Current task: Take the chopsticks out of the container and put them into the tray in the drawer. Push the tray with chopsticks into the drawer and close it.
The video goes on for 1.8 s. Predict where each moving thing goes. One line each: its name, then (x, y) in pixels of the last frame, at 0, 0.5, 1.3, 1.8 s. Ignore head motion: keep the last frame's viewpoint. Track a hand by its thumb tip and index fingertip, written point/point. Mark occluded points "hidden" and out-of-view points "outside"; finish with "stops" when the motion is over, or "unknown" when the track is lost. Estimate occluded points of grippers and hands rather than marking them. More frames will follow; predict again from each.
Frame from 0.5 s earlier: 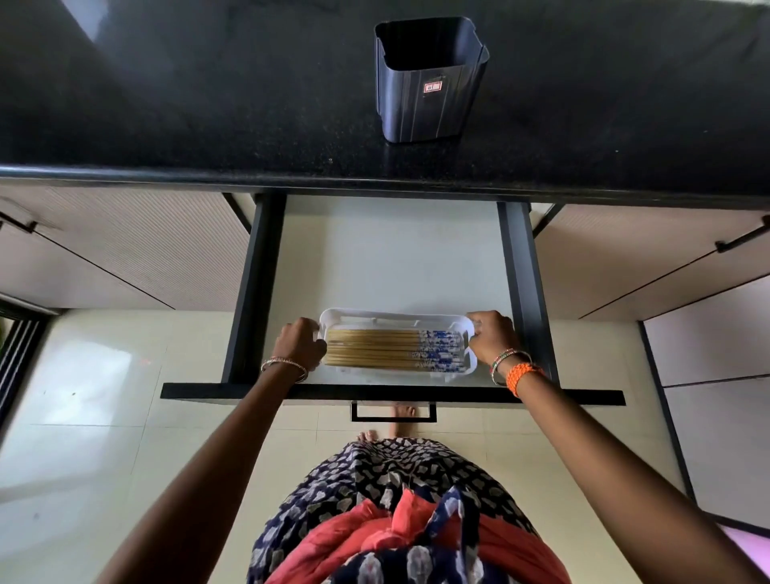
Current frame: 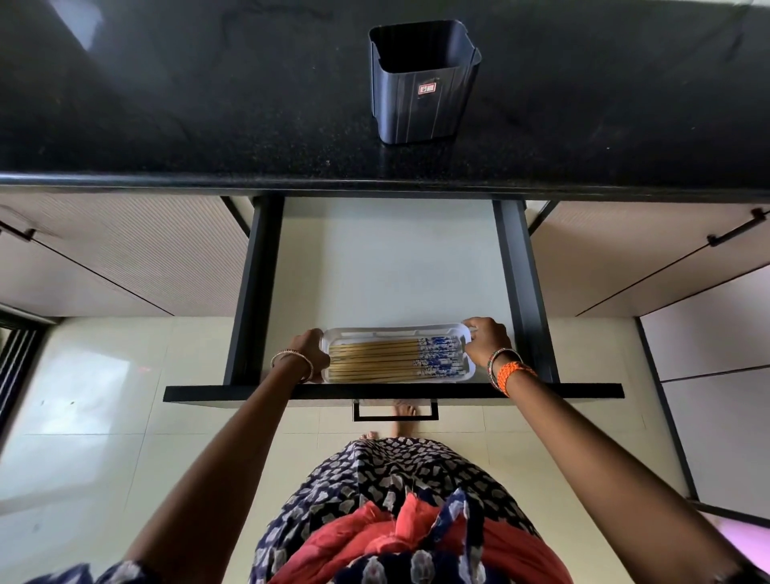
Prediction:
white plastic tray with chopsticks: (397, 355) (397, 355) (395, 262) hidden
black-edged kitchen drawer: (392, 301) (392, 302) (391, 261) (393, 222)
left hand: (325, 362)/(323, 342) (348, 388)/(339, 374) (344, 293)/(335, 272) (343, 214)/(332, 160)
right hand: (468, 345)/(463, 332) (442, 389)/(438, 367) (452, 295)/(457, 259) (464, 209)/(474, 155)

